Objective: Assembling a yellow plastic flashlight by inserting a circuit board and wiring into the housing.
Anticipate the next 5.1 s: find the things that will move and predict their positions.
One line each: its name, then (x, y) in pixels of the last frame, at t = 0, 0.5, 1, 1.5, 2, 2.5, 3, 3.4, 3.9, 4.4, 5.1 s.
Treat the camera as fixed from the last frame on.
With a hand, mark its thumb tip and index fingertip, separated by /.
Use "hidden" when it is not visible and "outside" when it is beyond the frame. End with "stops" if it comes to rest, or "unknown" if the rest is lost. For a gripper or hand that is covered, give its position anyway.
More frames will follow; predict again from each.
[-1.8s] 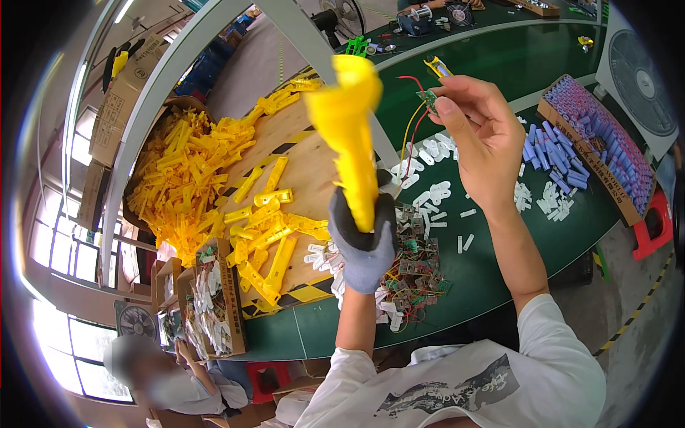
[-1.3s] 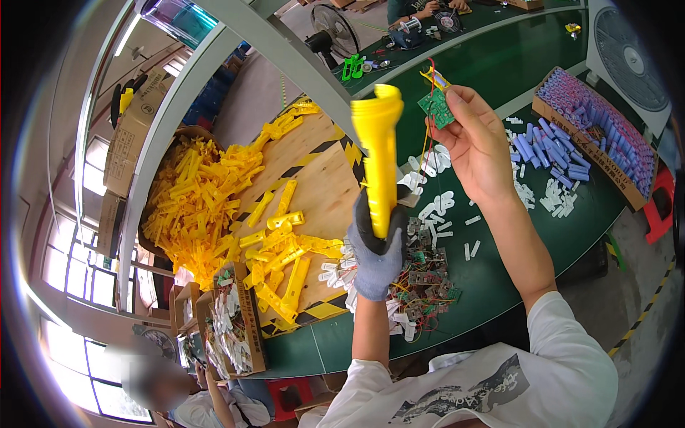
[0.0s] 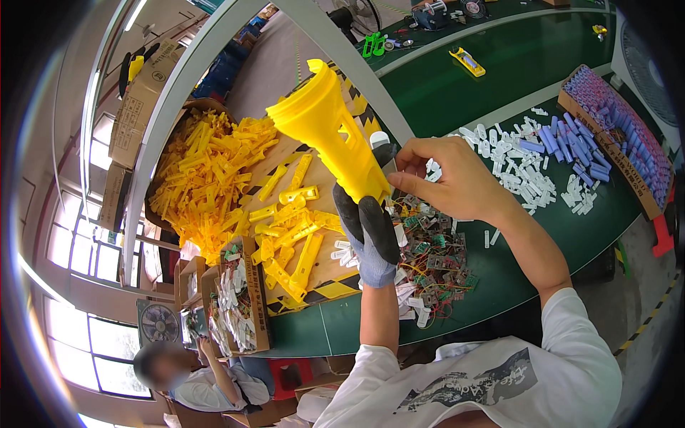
yellow flashlight housing half: (334, 137) (298, 171) (298, 209) (335, 237) (311, 237) (333, 243) (336, 212) (301, 202) (308, 176) (422, 177) (418, 170)
green circuit board with wires: hidden hidden hidden hidden hidden hidden hidden (456, 232) (447, 189) (424, 145) (420, 144)
left hand: (360, 200)/(342, 159) (337, 204)/(300, 182) (318, 208)/(300, 193) (333, 215)/(312, 204) (335, 211)/(300, 205) (339, 210)/(307, 201) (364, 207)/(363, 179) (343, 199)/(312, 194) (347, 195)/(287, 172) (393, 165)/(406, 142) (408, 164)/(408, 148)
right hand: (400, 179)/(406, 171) (407, 156)/(412, 145) (386, 189)/(398, 182) (397, 182)/(409, 179) (391, 169)/(405, 164) (393, 174)/(409, 168) (402, 185)/(404, 145) (432, 215)/(420, 184) (460, 207)/(438, 176) (425, 153)/(447, 163) (423, 152)/(450, 161)

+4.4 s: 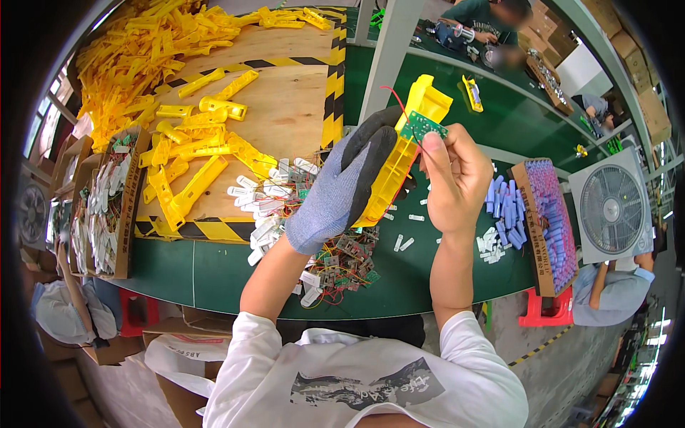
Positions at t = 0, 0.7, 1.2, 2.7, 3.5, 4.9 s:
yellow flashlight housing half: (400, 155) (403, 148) (404, 241) (396, 286) (402, 292) (383, 261)
green circuit board with wires: (423, 129) (421, 126) (414, 227) (403, 268) (408, 274) (365, 251)
left hand: (390, 127)/(398, 115) (403, 136)/(402, 121) (394, 236)/(396, 214) (397, 270)/(398, 264) (403, 282)/(401, 274) (365, 261)/(371, 231)
right hand: (423, 136)/(430, 158) (423, 135)/(434, 158) (435, 232)/(434, 246) (417, 274)/(408, 275) (419, 281)/(411, 280) (394, 285)/(417, 252)

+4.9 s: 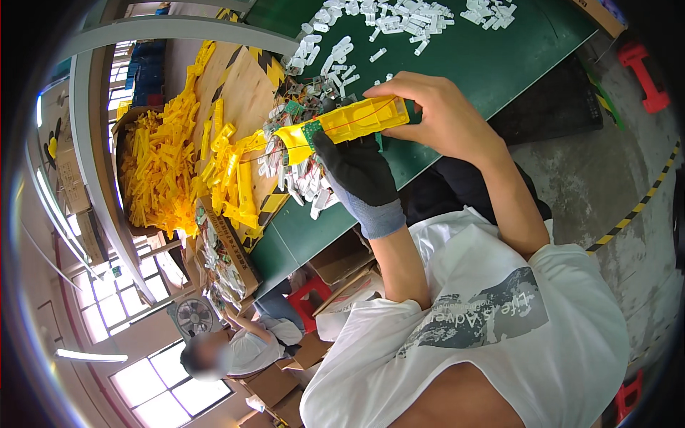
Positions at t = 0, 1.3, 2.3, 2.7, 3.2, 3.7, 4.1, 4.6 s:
yellow flashlight housing half: (342, 125) (423, 129) (433, 131) (433, 129) (436, 129) (436, 127) (435, 127) (427, 136)
green circuit board with wires: (314, 134) hidden (422, 154) hidden hidden hidden hidden hidden
left hand: (311, 143)/(313, 114) (420, 145)/(414, 135) (429, 143)/(420, 132) (432, 145)/(421, 134) (433, 146)/(424, 134) (433, 145)/(423, 134) (433, 148)/(422, 133) (426, 153)/(417, 141)
right hand: (391, 133)/(369, 88) (442, 47)/(442, 40) (465, 94)/(466, 88) (459, 104)/(462, 97) (462, 95)/(458, 80) (453, 103)/(452, 95) (459, 96)/(442, 85) (457, 99)/(448, 88)

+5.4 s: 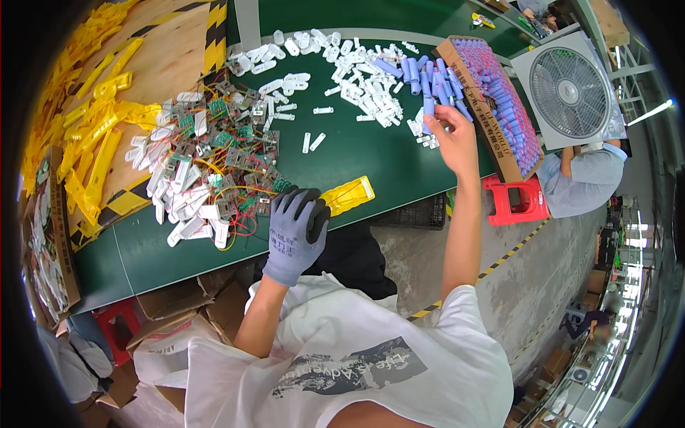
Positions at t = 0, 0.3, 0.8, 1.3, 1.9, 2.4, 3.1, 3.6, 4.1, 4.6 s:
yellow flashlight housing half: (334, 200) (337, 198) (333, 200) (337, 200) (311, 206) (310, 211) (331, 173) (368, 141) (339, 173) (347, 177)
green circuit board with wires: hidden hidden hidden (323, 215) (295, 223) (294, 227) (335, 166) (365, 124) (338, 154) (347, 159)
small white plastic clip: (366, 187) (369, 185) (369, 185) (369, 185) (341, 188) (341, 191) (373, 183) hidden hidden hidden
purple cylindrical battery: (429, 113) (386, 173) (346, 196) (348, 197) (321, 203) (320, 206) (342, 178) (371, 160) (336, 198) (346, 203)
flat white plastic strip: (317, 141) (317, 141) (317, 141) (317, 141) (319, 142) (381, 159) (378, 149) stops
left hand: (320, 215)/(321, 203) (325, 213)/(325, 199) (325, 220)/(324, 199) (328, 213)/(330, 195) (305, 220)/(300, 207) (311, 227)/(303, 197) (305, 192)/(340, 140) (348, 159)/(367, 101) (344, 162)/(335, 137) (348, 169)/(346, 144)
right hand: (424, 121)/(429, 115) (379, 179)/(387, 162) (350, 208)/(344, 195) (374, 179)/(375, 158) (329, 134)/(332, 130) (389, 149)/(390, 150) (382, 152)/(387, 146) (375, 167)/(362, 151) (421, 127)/(419, 130) (419, 108)/(427, 108)

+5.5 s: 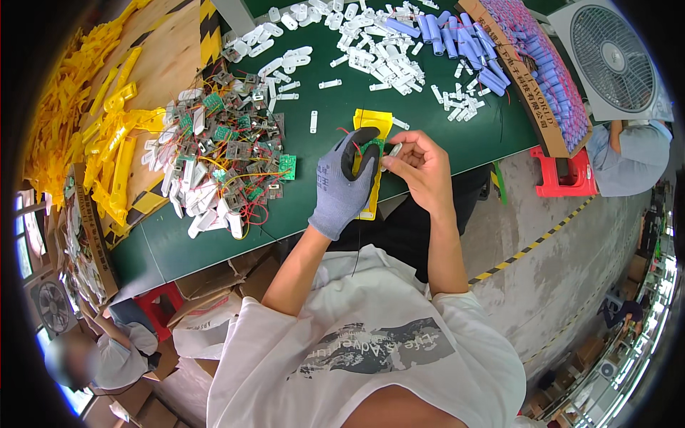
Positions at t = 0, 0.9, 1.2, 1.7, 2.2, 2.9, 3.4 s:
yellow flashlight housing half: (370, 164) (373, 167) (373, 168) (357, 152) (345, 27) outside outside
green circuit board with wires: (371, 147) (379, 151) (381, 152) (365, 130) outside hidden hidden
purple cylindrical battery: hidden hidden hidden (362, 184) (360, 31) outside hidden
left hand: (374, 152)/(372, 135) (373, 156)/(373, 139) (370, 159)/(374, 141) (356, 134)/(355, 117) outside outside outside
right hand: (383, 159)/(391, 144) (379, 168)/(385, 136) (383, 166)/(385, 137) (385, 158)/(383, 119) (562, 51)/outside (560, 4)/outside outside

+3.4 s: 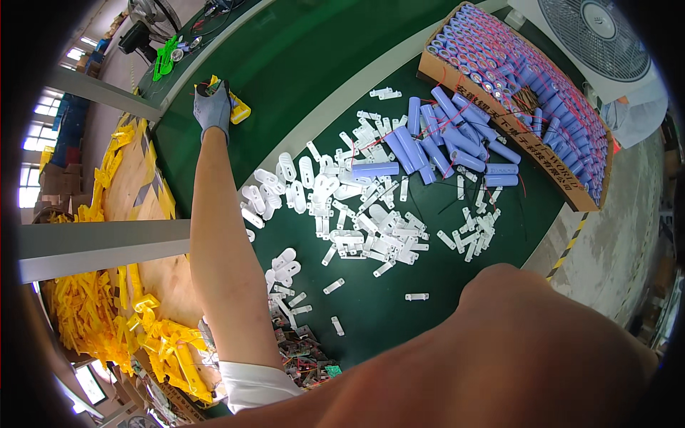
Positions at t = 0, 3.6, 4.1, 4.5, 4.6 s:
yellow flashlight housing half: (228, 101) (243, 72) stops
left hand: (224, 81)/(211, 84) (212, 398)/(201, 399) (178, 338)/(156, 330) (169, 322)/(156, 317) (152, 332)/(141, 332)

